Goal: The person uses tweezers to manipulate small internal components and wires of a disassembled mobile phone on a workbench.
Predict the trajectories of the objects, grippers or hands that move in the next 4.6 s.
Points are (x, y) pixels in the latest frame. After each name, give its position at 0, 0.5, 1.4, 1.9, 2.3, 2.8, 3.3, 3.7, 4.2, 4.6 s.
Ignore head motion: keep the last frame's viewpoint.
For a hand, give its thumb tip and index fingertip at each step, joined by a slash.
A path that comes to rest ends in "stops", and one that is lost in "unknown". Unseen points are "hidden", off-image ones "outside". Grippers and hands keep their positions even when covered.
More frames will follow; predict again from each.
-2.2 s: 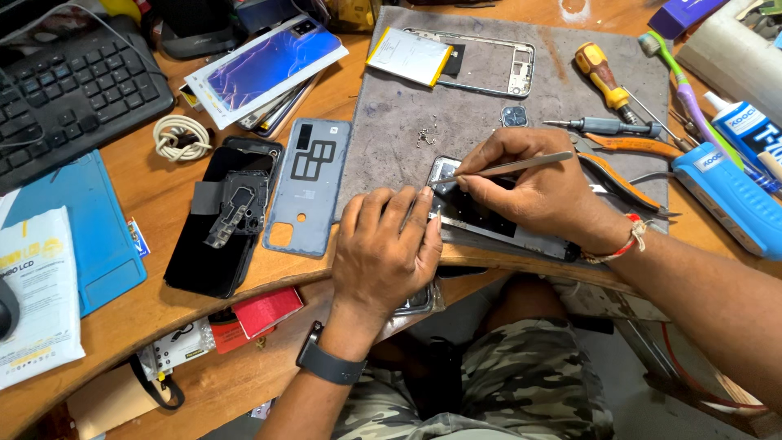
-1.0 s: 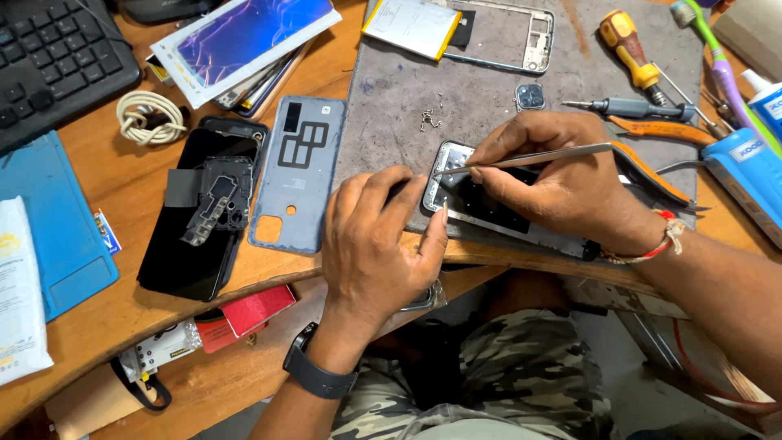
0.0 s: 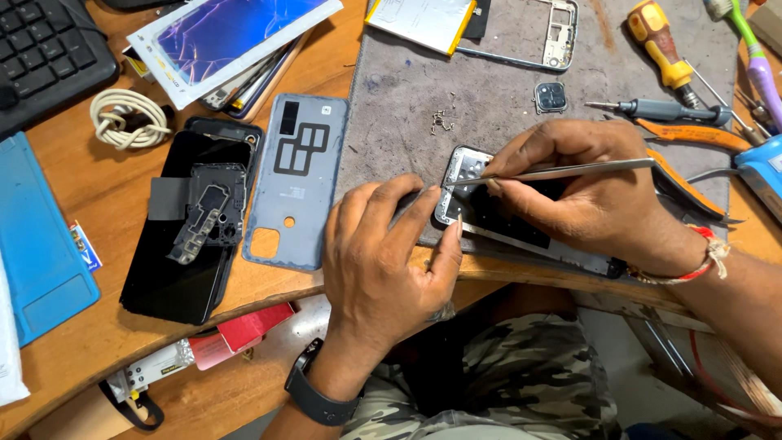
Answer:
metal tweezers: (552, 172) (552, 171) (571, 159) (574, 158) (570, 157) (567, 158) (563, 163) stops
left hand: (453, 229)/(434, 195) (359, 190)/(332, 164) (346, 152)/(350, 151) (367, 170)/(366, 171) (427, 194)/(424, 192) (430, 201)/(433, 203) (440, 202)/(434, 207) (436, 210)/(433, 202) (446, 208)/(437, 191) (450, 211)/(439, 196)
right hand: (500, 189)/(511, 178) (500, 187)/(513, 177) (515, 175)/(524, 166) (514, 172)/(523, 163) (510, 165)/(522, 156) (504, 168)/(518, 156) (505, 171)/(518, 161) stops

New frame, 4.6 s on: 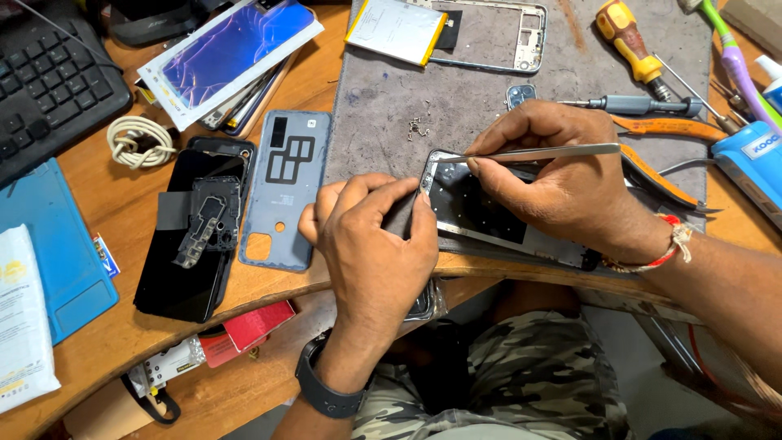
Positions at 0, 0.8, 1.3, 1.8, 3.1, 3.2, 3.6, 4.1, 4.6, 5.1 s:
metal tweezers: (529, 154) (518, 179) (511, 180) stops
left hand: (427, 203)/(417, 190) (418, 220)/(413, 193) stops
right hand: (476, 165)/(484, 153) (471, 195)/(481, 183) (465, 198)/(473, 184) stops

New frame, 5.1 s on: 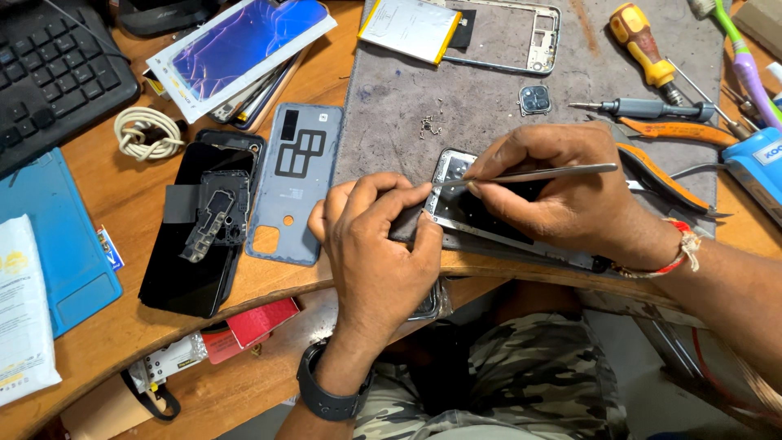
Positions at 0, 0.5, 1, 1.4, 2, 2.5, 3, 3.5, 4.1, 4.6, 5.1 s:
metal tweezers: (527, 176) (526, 177) (544, 162) (547, 152) (548, 151) (550, 152) (538, 170) (531, 173) stops
left hand: (429, 219)/(428, 194) (442, 217)/(431, 193) (471, 228)/(445, 215) (457, 235)/(428, 190) (452, 230)/(423, 193) (454, 231)/(418, 185) stops
right hand: (478, 192)/(483, 179) (479, 191)/(484, 178) (491, 172)/(500, 163) (493, 165)/(504, 153) (492, 165)/(501, 151) (494, 166)/(503, 152) (489, 187)/(492, 173) (481, 190)/(484, 176) (481, 188)/(483, 176) stops

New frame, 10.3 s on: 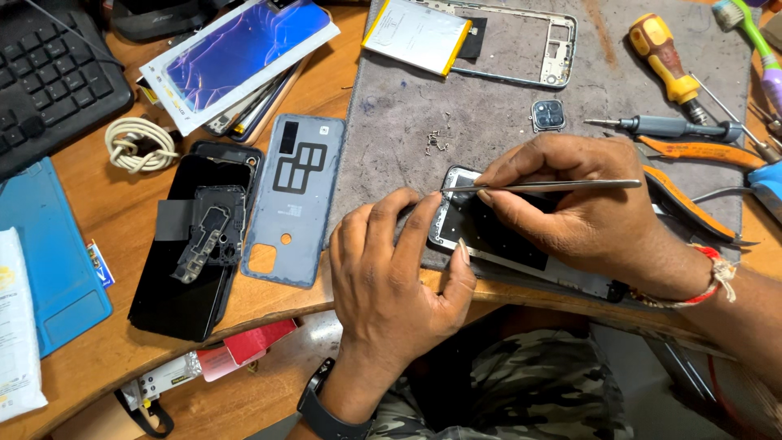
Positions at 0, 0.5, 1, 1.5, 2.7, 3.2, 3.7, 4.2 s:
metal tweezers: (542, 187) (544, 185) (548, 203) (550, 191) (542, 199) (552, 184) stops
left hand: (462, 256)/(431, 199) (463, 250)/(434, 196) (463, 256)/(431, 227) (459, 254)/(438, 210) (457, 251)/(436, 204) (454, 251)/(435, 202) (425, 222)/(433, 204) (430, 229)/(436, 204)
right hand: (493, 200)/(496, 186) (492, 199)/(495, 185) (490, 207)/(507, 194) (494, 196)/(506, 184) (490, 210)/(496, 196) (500, 192)/(512, 183) (498, 189)/(510, 181) (499, 194)/(506, 187)

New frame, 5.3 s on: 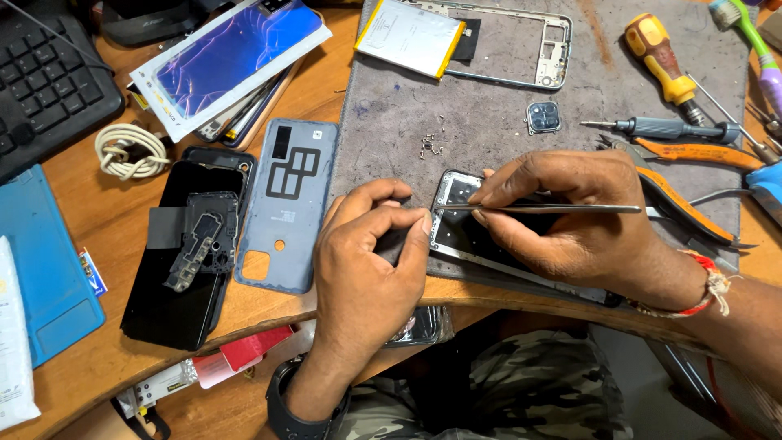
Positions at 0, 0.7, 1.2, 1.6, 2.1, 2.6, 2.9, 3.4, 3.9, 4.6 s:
metal tweezers: (538, 209) (605, 145) (612, 134) (602, 120) (599, 126) (600, 129) (600, 135) (592, 159) (588, 158) (570, 176)
left hand: (426, 224)/(421, 216) (437, 243)/(414, 206) (443, 246)/(429, 206) (441, 238)/(426, 204) (442, 241)/(428, 206) (441, 240)/(430, 209) (444, 242)/(428, 212) stops
right hand: (484, 219)/(491, 205) (539, 140)/(555, 127) (546, 127)/(561, 121) (535, 135)/(548, 132) (534, 134)/(544, 131) (541, 130)/(550, 128) (540, 133)/(552, 132) (525, 160)/(544, 143) (519, 163)/(540, 144) (512, 190)/(517, 172)

